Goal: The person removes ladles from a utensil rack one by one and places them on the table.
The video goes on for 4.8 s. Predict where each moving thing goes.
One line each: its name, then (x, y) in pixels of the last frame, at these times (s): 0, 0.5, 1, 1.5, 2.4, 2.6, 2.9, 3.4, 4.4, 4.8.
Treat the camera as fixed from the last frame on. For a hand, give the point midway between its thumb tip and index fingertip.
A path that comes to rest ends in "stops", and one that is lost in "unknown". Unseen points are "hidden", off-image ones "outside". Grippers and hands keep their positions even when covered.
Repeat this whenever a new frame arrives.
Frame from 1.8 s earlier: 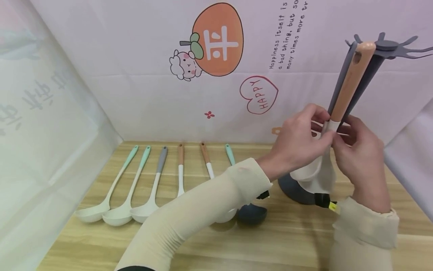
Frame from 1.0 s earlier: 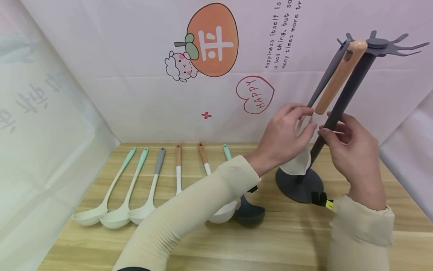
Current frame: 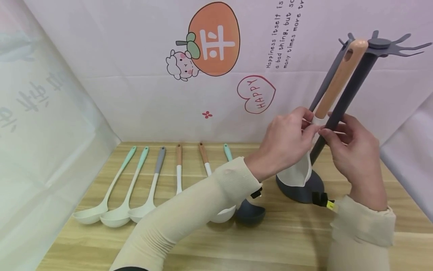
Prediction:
white ladle with wooden handle: (318, 120) (314, 123) (310, 119) (302, 117) (265, 141) (267, 150) (270, 159) (271, 169) (265, 178) (267, 179)
dark gray utensil rack: (339, 110) (339, 111) (338, 111) (338, 111) (351, 113) (368, 115) (375, 115) (375, 114) (370, 115) (370, 114)
left hand: (321, 123) (318, 125) (316, 120) (307, 117) (268, 133) (269, 141) (272, 150) (271, 161) (255, 160) (261, 167)
right hand: (331, 122) (330, 122) (331, 123) (330, 124) (337, 130) (351, 131) (358, 131) (359, 132) (355, 131) (355, 132)

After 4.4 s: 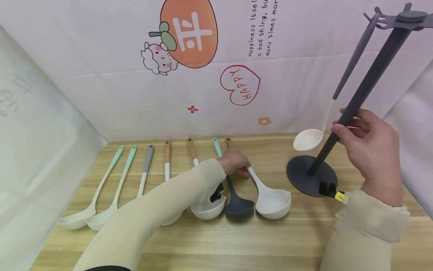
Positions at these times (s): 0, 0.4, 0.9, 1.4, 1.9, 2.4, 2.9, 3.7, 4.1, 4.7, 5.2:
white ladle with wooden handle: (252, 173) (254, 174) (254, 174) (256, 183) stops
cream ladle with gray handle: (335, 97) (335, 97) (335, 97) (335, 97) (335, 97) (333, 101) (328, 100) (313, 103) (312, 91) (291, 103) (281, 128)
dark gray utensil rack: (357, 102) (357, 101) (357, 101) (356, 101) (358, 102) (357, 101) (356, 102) (352, 100) (356, 99) (354, 99) (370, 98)
left hand: (244, 154) (250, 161) (247, 155) (274, 147) (328, 110) (339, 107) (332, 112) (321, 113) (324, 102) (303, 109) (293, 130)

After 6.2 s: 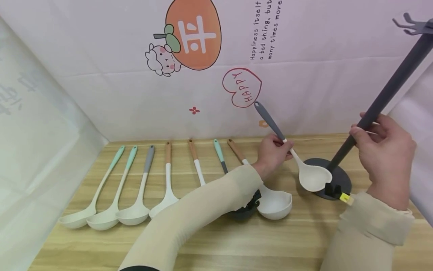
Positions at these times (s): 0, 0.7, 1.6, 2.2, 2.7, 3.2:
cream ladle with gray handle: (290, 148) (284, 164) (280, 168) stops
left hand: (295, 145) (288, 160) (282, 163) (277, 164) (276, 166) unknown

